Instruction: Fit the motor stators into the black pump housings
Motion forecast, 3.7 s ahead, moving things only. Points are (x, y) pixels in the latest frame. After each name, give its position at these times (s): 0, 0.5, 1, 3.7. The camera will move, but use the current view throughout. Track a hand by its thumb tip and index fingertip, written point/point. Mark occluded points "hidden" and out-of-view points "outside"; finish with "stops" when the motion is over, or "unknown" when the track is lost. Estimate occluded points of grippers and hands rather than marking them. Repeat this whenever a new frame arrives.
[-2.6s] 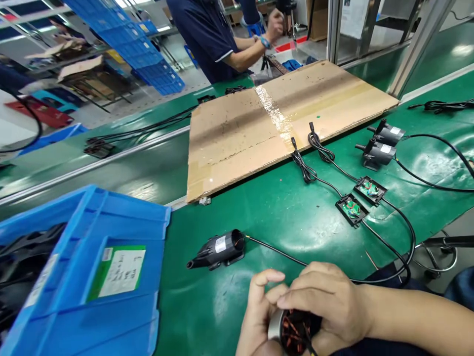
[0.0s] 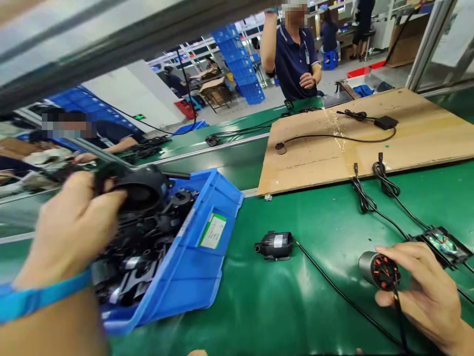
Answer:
motor stator with copper windings: (380, 270) (403, 285) (365, 282) hidden
black pump housing: hidden (351, 273) (351, 270) (270, 252)
black pump housing with cable: (276, 245) (276, 245) (276, 245) (265, 229)
black controller box: (433, 251) (433, 251) (433, 251) (413, 251)
right hand: (374, 286)/(381, 252) (400, 307)/(402, 264) (371, 300)/(361, 267) (415, 263)/(422, 249)

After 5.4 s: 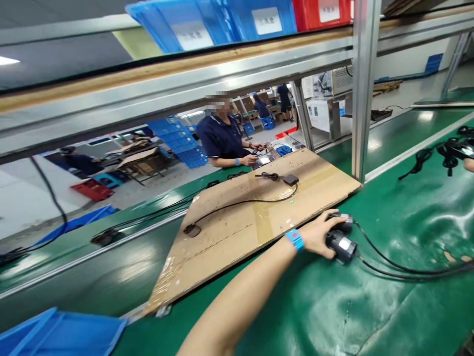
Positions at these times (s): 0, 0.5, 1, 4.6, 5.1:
black pump housing: (341, 246) (363, 230) hidden hidden hidden
black pump housing with cable: (341, 222) (358, 210) hidden hidden hidden
motor stator with copper windings: (192, 229) (192, 229) (194, 251) hidden hidden
left hand: (334, 260)/(348, 221) (281, 222)/(272, 207) (198, 253)/(193, 248) unknown

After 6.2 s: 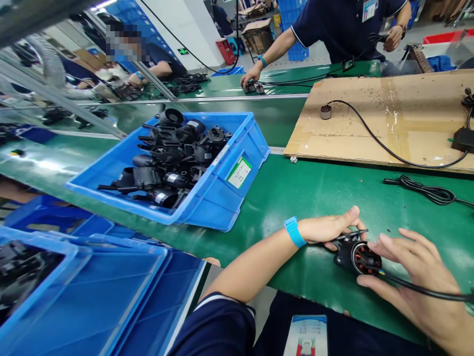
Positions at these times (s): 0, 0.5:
motor stator with copper windings: (365, 259) (364, 270)
left hand: (359, 205)/(363, 243) (347, 204)/(363, 223)
right hand: (367, 274)/(379, 243) (365, 281)/(364, 264)

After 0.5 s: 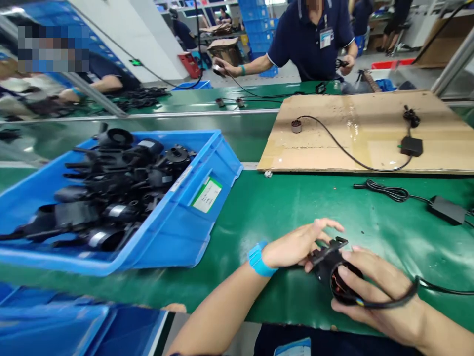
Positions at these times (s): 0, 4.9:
black pump housing: (333, 267) (281, 250)
left hand: (322, 218)/(340, 233) (77, 200)/(61, 205)

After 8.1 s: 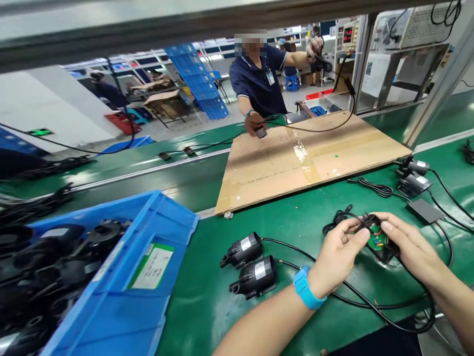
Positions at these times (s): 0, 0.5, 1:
black controller box: (379, 237) (383, 247) (415, 227)
left hand: (372, 230)/(367, 220) (379, 236)/(379, 239) (394, 287)/(380, 249)
right hand: (380, 225)/(367, 217) (384, 253)/(374, 229) (426, 227)/(429, 221)

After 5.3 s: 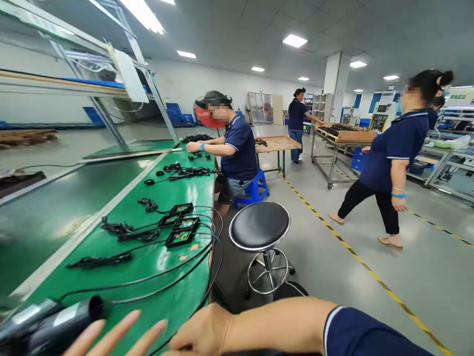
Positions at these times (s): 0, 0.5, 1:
right hand: outside/(184, 352) outside outside

